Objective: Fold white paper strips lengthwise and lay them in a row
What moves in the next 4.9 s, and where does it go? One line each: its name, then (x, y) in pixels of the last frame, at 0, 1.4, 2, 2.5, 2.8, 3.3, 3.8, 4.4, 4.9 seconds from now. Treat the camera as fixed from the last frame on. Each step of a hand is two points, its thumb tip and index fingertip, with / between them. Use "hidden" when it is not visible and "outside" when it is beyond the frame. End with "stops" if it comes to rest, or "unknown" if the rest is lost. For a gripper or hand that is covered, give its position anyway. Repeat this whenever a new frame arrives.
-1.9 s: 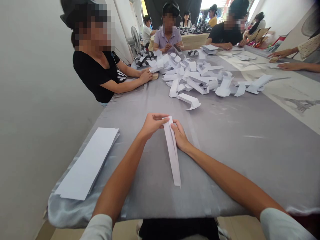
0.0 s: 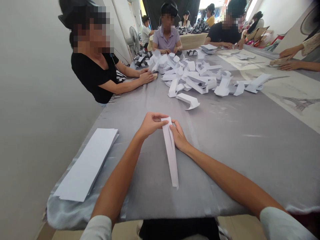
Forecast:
folded white paper strip: (170, 150) (165, 157) (165, 158) (165, 158) (165, 156) (166, 155) (169, 152) stops
left hand: (170, 122)/(170, 117) (170, 125)/(171, 124) (170, 126)/(171, 124) (170, 126)/(170, 125) (169, 124)/(169, 123) (170, 124)/(170, 122) (170, 121)/(169, 120) stops
right hand: (170, 124)/(168, 123) (170, 123)/(172, 131) stops

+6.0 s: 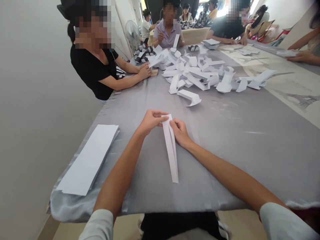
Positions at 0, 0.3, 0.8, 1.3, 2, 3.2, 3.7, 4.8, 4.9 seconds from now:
folded white paper strip: (170, 147) (170, 146) (169, 143) (169, 139) (170, 141) (169, 136) (169, 133) (168, 130) (167, 130)
left hand: (171, 118)/(169, 116) (172, 118)/(170, 114) (172, 120)/(169, 114) (170, 116)/(167, 110) (171, 120)/(168, 111) (169, 117)/(161, 109) (170, 118)/(161, 110) (171, 121)/(163, 112) (171, 122)/(164, 113)

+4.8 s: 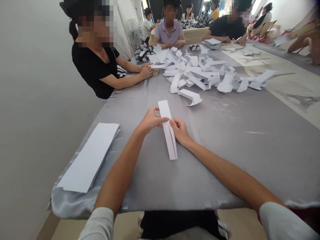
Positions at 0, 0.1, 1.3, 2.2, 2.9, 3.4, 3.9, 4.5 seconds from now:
folded white paper strip: (168, 129) (168, 129) (166, 122) (165, 118) (165, 115) (166, 114) (166, 109) (166, 107)
left hand: (171, 120)/(164, 111) (172, 121)/(165, 113) (169, 116)/(162, 109) (170, 115)/(164, 109) (172, 119)/(167, 112) (174, 121)/(168, 115) (170, 117)/(164, 111) (174, 122)/(169, 116)

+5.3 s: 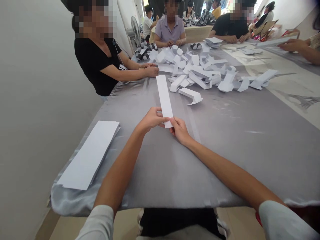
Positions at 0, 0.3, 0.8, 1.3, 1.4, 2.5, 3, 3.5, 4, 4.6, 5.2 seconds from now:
folded white paper strip: (165, 102) (164, 101) (161, 97) (161, 96) (161, 96) (166, 96) (171, 99) (178, 95) (182, 88) (175, 92) (175, 94)
left hand: (174, 120)/(171, 114) (173, 120)/(169, 114) (169, 111)/(164, 106) (168, 110)/(164, 106) (169, 110)/(164, 107) (173, 111)/(169, 109) (171, 112)/(167, 108) (172, 118)/(168, 113) (169, 120)/(165, 118) (169, 124)/(164, 120) (170, 121)/(161, 121)
right hand: (171, 117)/(170, 127) (171, 116)/(170, 127) (169, 117)/(169, 127) (169, 118)/(168, 128) (169, 118)/(168, 128) (172, 116)/(170, 128) (165, 121)/(168, 127) (166, 121)/(168, 126) (167, 120)/(167, 125) (165, 121)/(167, 123) (168, 118)/(172, 125)

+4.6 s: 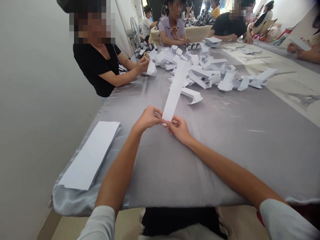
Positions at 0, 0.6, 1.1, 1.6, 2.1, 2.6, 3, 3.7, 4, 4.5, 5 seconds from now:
folded white paper strip: (175, 92) (175, 94) (176, 98) (173, 101) (174, 106) (175, 111) (173, 113) (170, 116) (168, 121) (167, 123) (165, 125)
left hand: (170, 123)/(164, 120) (170, 120)/(161, 120) (131, 131)/(126, 123) (169, 118)/(168, 119) (168, 118)/(167, 119) (169, 117)/(168, 118) stops
right hand: (166, 120)/(168, 122) (168, 118)/(172, 124) (171, 116)/(171, 119) (173, 116)/(175, 121) (173, 116)/(173, 120) (173, 116)/(176, 121) (173, 116)/(174, 121) (172, 116)/(172, 122) (172, 116)/(174, 121) (173, 115)/(173, 121) (172, 116)/(173, 123)

